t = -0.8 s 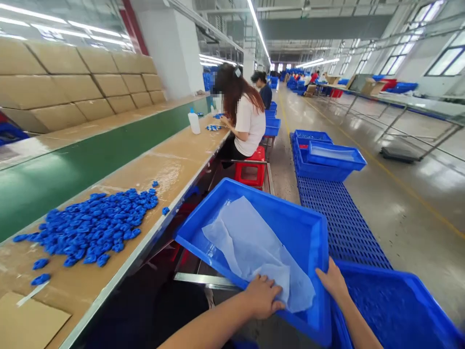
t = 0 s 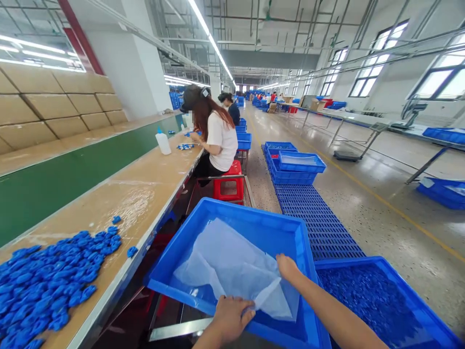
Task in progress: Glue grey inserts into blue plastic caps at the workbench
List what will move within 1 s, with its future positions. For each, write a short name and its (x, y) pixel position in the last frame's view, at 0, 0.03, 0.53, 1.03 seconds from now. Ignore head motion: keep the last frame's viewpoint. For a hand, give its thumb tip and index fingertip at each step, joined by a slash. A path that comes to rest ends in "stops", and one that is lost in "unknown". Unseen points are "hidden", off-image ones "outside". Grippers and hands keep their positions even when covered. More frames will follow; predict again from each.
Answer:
translucent white liner sheet: (236, 267) (235, 267) (235, 253) (238, 257)
left hand: (254, 309)/(254, 307) (255, 310)/(255, 307) (254, 311)/(247, 308) (256, 336)/(250, 306)
right hand: (273, 264)/(275, 259) (273, 257)/(275, 252) (263, 279)/(255, 266) (265, 274)/(260, 266)

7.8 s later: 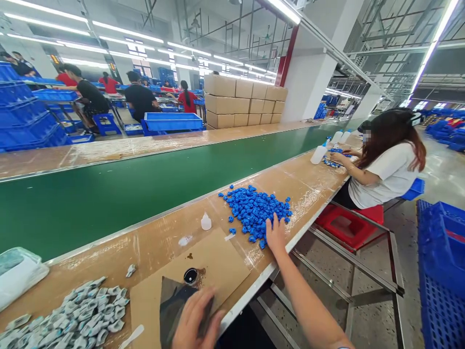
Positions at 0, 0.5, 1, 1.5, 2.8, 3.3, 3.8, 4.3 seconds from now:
blue plastic cap: hidden hidden hidden hidden hidden (214, 277) (199, 269) (193, 270)
left hand: (217, 316)/(217, 292) (256, 256)/(240, 228) (258, 255)/(240, 227) (256, 251)/(239, 228) (135, 346)/(145, 322) (121, 323)/(137, 317) (138, 308)/(160, 282) (149, 305)/(158, 293)
right hand: (266, 219)/(273, 214) (282, 203)/(283, 198) (270, 207)/(271, 204) (259, 217)/(267, 212) (261, 249)/(260, 240) (214, 279)/(211, 270) (206, 270)/(201, 265) (202, 268)/(196, 267)

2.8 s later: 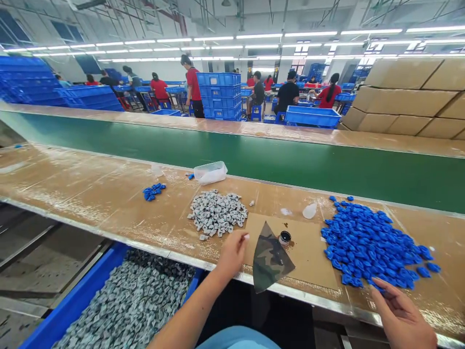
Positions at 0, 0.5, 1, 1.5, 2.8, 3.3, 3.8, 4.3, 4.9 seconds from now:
blue plastic cap: hidden (307, 255) (297, 238) (293, 234) (279, 245) (281, 248) (269, 210) (269, 200) (269, 200)
grey insert: hidden hidden hidden (258, 229) (272, 244) (276, 248) (265, 209) (267, 197) (267, 197)
blue plastic cap: hidden hidden hidden hidden hidden hidden (328, 251) (322, 244) (294, 236)
grey insert: (252, 203) (252, 203) (252, 203) (252, 203) (252, 203) (252, 203) (252, 203) (259, 216) (270, 238)
left hand: (244, 241)/(250, 235) (240, 224)/(245, 229) (247, 226)/(261, 223) (257, 229)/(262, 227) (276, 251)/(275, 245) (282, 255)/(277, 250) (266, 213)/(268, 210) (251, 207)/(256, 207) (275, 242)/(273, 240)
right hand: (369, 286)/(369, 277) (302, 257)/(300, 249) (299, 245)/(294, 237) (296, 240)/(290, 235) (282, 253)/(277, 247) (283, 257)/(278, 253) (330, 249)/(332, 253) (323, 248)/(321, 245) (298, 240)/(291, 236)

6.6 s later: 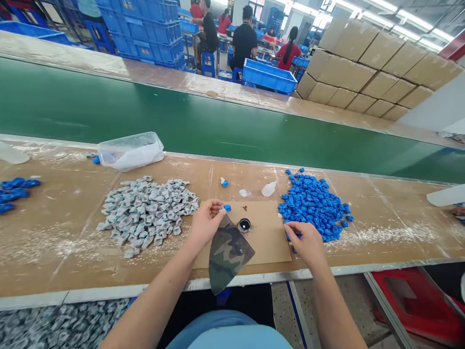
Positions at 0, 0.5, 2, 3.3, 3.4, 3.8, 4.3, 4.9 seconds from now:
blue plastic cap: (227, 207) (228, 189) stops
grey insert: (222, 210) (226, 186) stops
blue plastic cap: hidden (288, 227) (252, 225) (251, 232) (250, 233) (245, 239) (240, 247) (242, 250)
grey insert: hidden (195, 201) (215, 231) (225, 240) (225, 241) (232, 242) (233, 248) (238, 252)
left hand: (227, 211)/(224, 206) (196, 204)/(200, 198) (219, 235)/(217, 226) (231, 243)/(231, 236) (231, 244)/(233, 234) (233, 246)/(232, 243) (236, 251)/(235, 239) (243, 253)/(237, 248)
right hand: (284, 226)/(282, 230) (291, 236)/(284, 228) (254, 227)/(247, 223) (253, 238)/(249, 231) (252, 238)/(249, 231) (247, 244)/(244, 238) (242, 251)/(238, 247) (244, 255)/(241, 251)

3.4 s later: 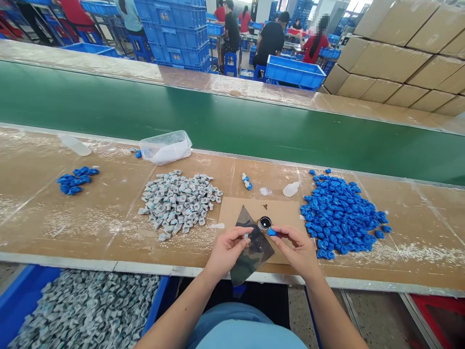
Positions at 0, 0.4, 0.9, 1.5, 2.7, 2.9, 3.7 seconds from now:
blue plastic cap: (271, 232) (266, 238) (260, 245) (263, 247) (265, 250) (259, 236) (243, 192)
grey insert: (246, 237) (253, 238) (254, 244) (258, 249) (260, 252) (253, 237) (240, 189)
left hand: (252, 240)/(254, 231) (254, 243)/(253, 239) (256, 248)/(255, 236) (264, 250)/(258, 245) (268, 252)/(259, 252) (258, 238)/(251, 236) (220, 202)/(223, 203)
right hand: (273, 237)/(270, 230) (268, 243)/(265, 236) (263, 248)/(259, 244) (264, 253)/(262, 248) (267, 255)/(261, 251) (294, 239)/(287, 237) (310, 232)/(305, 227)

